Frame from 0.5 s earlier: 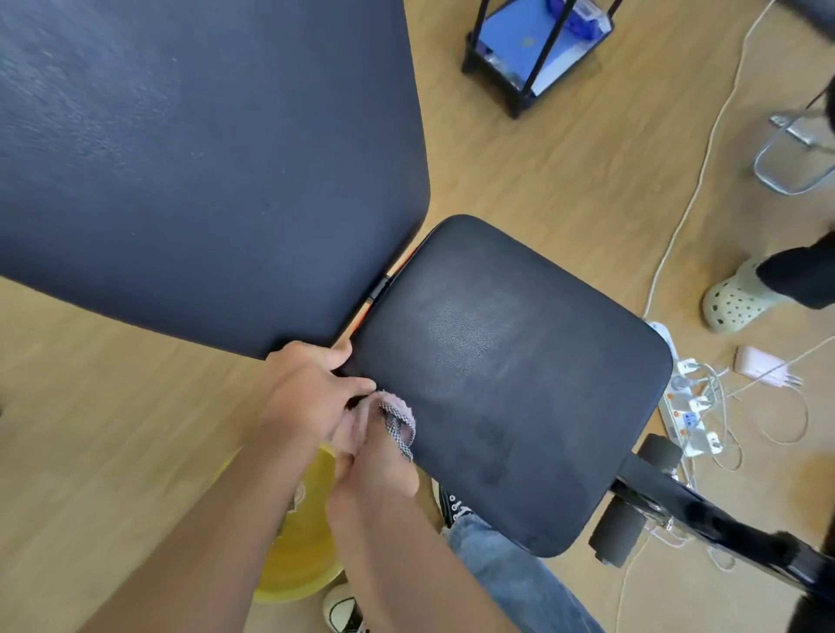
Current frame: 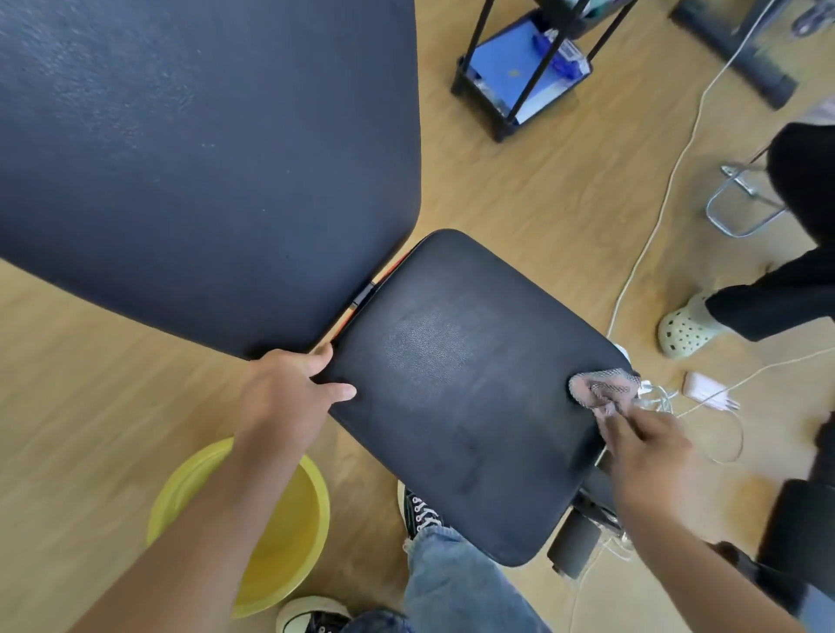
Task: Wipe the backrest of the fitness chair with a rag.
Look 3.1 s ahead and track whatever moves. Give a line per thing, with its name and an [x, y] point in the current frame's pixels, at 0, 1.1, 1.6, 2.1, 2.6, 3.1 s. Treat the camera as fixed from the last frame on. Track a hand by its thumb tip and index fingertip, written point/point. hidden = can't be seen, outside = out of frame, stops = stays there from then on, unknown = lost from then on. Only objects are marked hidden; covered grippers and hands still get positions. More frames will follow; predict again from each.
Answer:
pink rag with checkered edge: [605, 392] [408, 425] [370, 425] [415, 416] [434, 427] [437, 480]
right hand: [612, 420]/[616, 447] [438, 447]/[417, 436] [419, 444]/[396, 441] [444, 453]/[428, 447] [481, 470]/[444, 436] [465, 488]/[459, 435]

